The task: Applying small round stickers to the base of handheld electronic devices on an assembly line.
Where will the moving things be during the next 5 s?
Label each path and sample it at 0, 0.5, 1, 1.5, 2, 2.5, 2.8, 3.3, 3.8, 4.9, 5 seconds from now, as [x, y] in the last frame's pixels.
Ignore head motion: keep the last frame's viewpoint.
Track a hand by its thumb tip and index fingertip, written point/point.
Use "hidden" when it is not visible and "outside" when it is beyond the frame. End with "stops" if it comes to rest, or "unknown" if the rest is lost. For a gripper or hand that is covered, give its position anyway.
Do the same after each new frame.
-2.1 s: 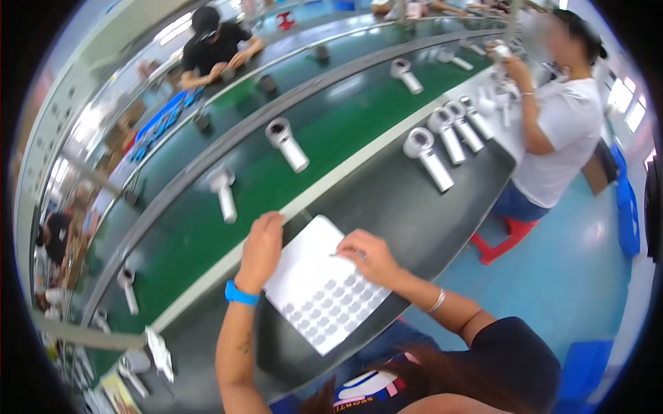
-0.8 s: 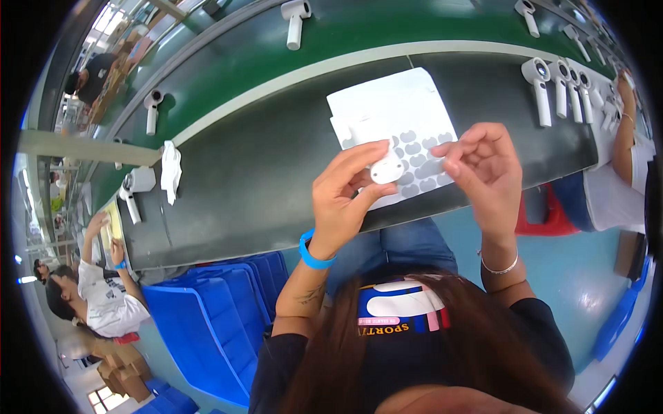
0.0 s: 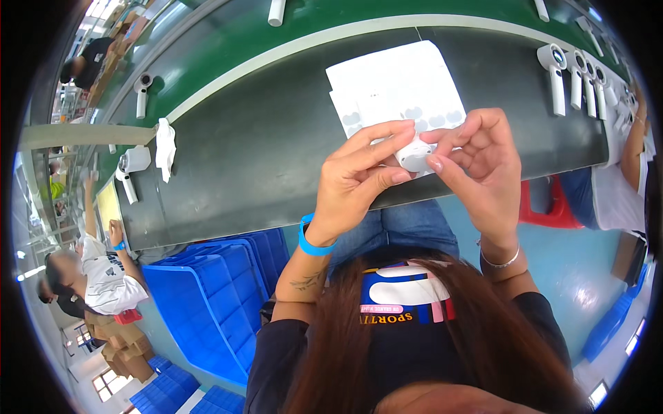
white handheld fan: [412, 153] [414, 152] [414, 151] [415, 151] [414, 154] [415, 156] [403, 153] [351, 153] [286, 76] [253, 16] [253, 16]
small round grey sticker: [415, 162] [417, 160] [415, 160] [415, 159] [415, 161] [416, 163] [408, 158] [366, 151] [334, 106] hidden hidden
left hand: [404, 174]/[410, 133] [404, 171]/[413, 133] [403, 169]/[413, 135] [404, 170]/[413, 133] [405, 168]/[416, 140] [406, 170]/[415, 144] [393, 167]/[401, 138] [376, 157]/[360, 138] [311, 110]/[306, 99] [407, 148]/[401, 98] [406, 149]/[400, 98]
right hand: [434, 158]/[460, 132] [435, 157]/[462, 132] [433, 156]/[461, 131] [432, 156]/[462, 131] [430, 160]/[458, 132] [435, 160]/[461, 131] [454, 139]/[465, 109] [376, 145]/[363, 126] [350, 90]/[324, 79] [415, 120]/[419, 110] [414, 120]/[418, 110]

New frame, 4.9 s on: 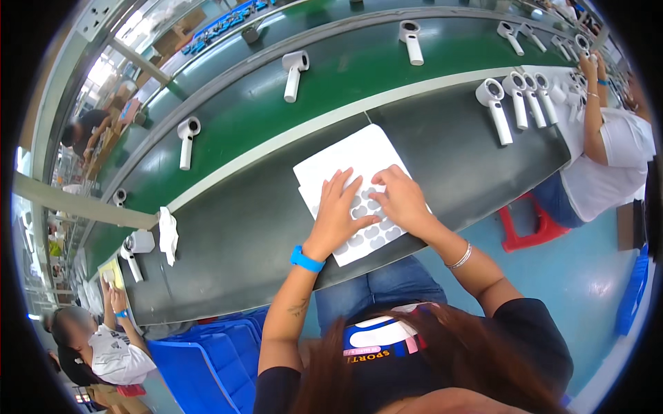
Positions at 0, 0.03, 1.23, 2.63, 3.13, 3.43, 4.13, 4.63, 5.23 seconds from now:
white handheld fan: [411, 41] [411, 41] [411, 41] [355, 214] [371, 223] stops
small round grey sticker: hidden hidden [423, 47] [380, 229] [364, 234] stops
left hand: [375, 220]/[362, 178] [375, 220]/[362, 178] [383, 224]/[366, 179] [342, 232]/[336, 208] [363, 246]/[356, 212] stops
right hand: [378, 194]/[379, 185] [377, 194]/[378, 185] [395, 61]/[411, 53] [376, 225]/[376, 222] [375, 230]/[381, 186] [376, 228]/[389, 192] stops

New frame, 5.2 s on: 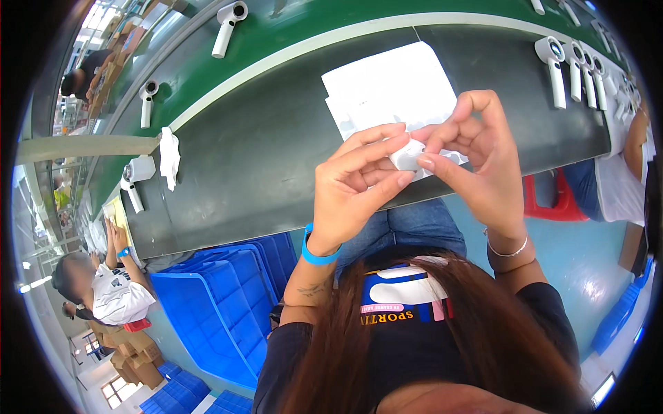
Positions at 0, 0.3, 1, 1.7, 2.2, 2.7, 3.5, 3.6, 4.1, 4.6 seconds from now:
white handheld fan: [406, 154] [402, 140] [418, 151] [413, 151] [413, 151] [413, 151] [413, 155] [413, 155] [417, 154] [404, 148]
left hand: [403, 173]/[406, 137] [395, 164]/[395, 121] [407, 171]/[415, 131] [403, 168]/[414, 129] [406, 169]/[415, 132] [407, 169]/[414, 130] [411, 169]/[420, 134] [411, 168]/[421, 136] [412, 167]/[419, 138] [400, 163]/[407, 132]
right hand: [425, 159]/[453, 117] [452, 166]/[497, 152] [434, 150]/[459, 120] [428, 152]/[455, 119] [432, 149]/[458, 119] [430, 151]/[459, 119] [431, 152]/[459, 121] [432, 153]/[458, 123] [445, 154]/[473, 121] [475, 126]/[491, 87]

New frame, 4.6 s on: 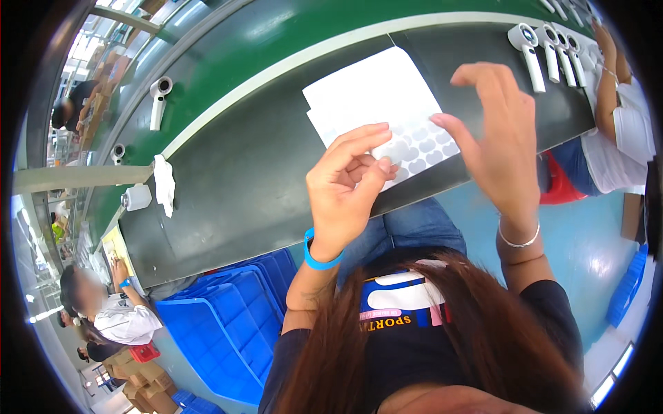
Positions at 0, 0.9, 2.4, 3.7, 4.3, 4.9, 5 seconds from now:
white handheld fan: [387, 151] [335, 137] [214, 68] stops
white handheld fan: hidden hidden [365, 1] [338, 165] [348, 155] [383, 181] [381, 183]
small round grey sticker: hidden hidden hidden hidden [418, 155] [388, 188] [387, 190]
left hand: [386, 166]/[388, 135] [328, 150]/[335, 120] [334, 26]/outside [339, 123]/[348, 123] [361, 169]/[342, 125] [382, 205]/[377, 163] [381, 207]/[377, 165]
right hand: [453, 120]/[462, 80] [418, 256]/[384, 266] outside [381, 130]/[383, 122] [427, 153]/[437, 120] [406, 180]/[419, 146] [405, 181]/[420, 149]

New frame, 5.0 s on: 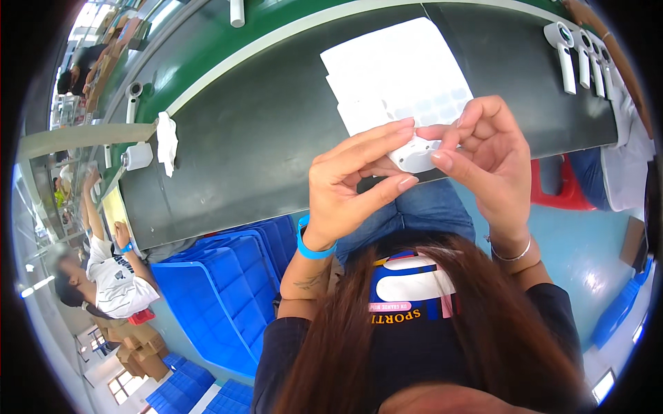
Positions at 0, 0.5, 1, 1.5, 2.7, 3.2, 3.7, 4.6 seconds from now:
white handheld fan: [410, 153] [416, 154] [412, 152] [418, 152] [404, 163] [331, 162] [277, 36] outside
small round grey sticker: [418, 161] [415, 164] [412, 163] [413, 163] [402, 166] [354, 144] hidden hidden
left hand: [406, 181]/[408, 132] [405, 182]/[406, 136] [402, 179]/[404, 137] [404, 179]/[407, 139] [389, 173]/[397, 138] [369, 147]/[354, 133] [329, 88]/[315, 65] [393, 131]/[375, 72]
right hand: [439, 154]/[460, 122] [435, 159]/[460, 127] [431, 158]/[458, 128] [434, 158]/[459, 130] [429, 153]/[448, 120] [370, 147]/[352, 126] [340, 36]/[311, 34] [403, 108]/[398, 98]

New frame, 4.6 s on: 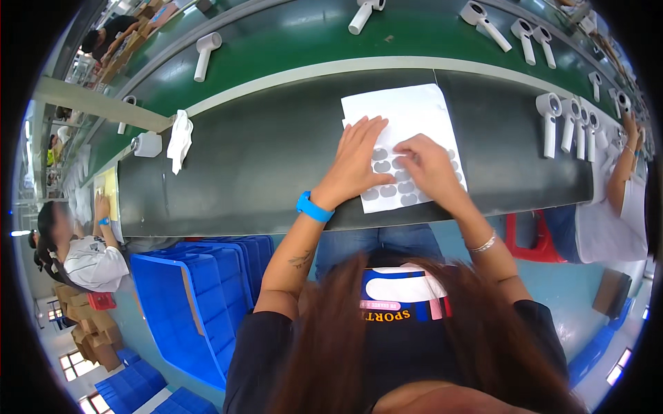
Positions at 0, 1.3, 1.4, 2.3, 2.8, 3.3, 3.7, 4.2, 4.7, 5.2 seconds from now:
white handheld fan: [485, 25] [485, 25] [485, 25] [385, 145] [402, 171] [409, 179] stops
small round grey sticker: hidden hidden hidden [428, 118] [413, 169] [414, 179] stops
left hand: [389, 177]/[385, 124] [388, 186]/[376, 130] [388, 187]/[375, 130] [390, 159]/[385, 121] [396, 183]/[399, 148] [406, 197]/[411, 158] stops
right hand: [401, 159]/[398, 149] [486, 44]/[502, 32] [484, 44]/[501, 31] [433, 148]/[441, 122] [427, 172]/[428, 149] [431, 177]/[447, 136] [432, 177]/[448, 139] stops

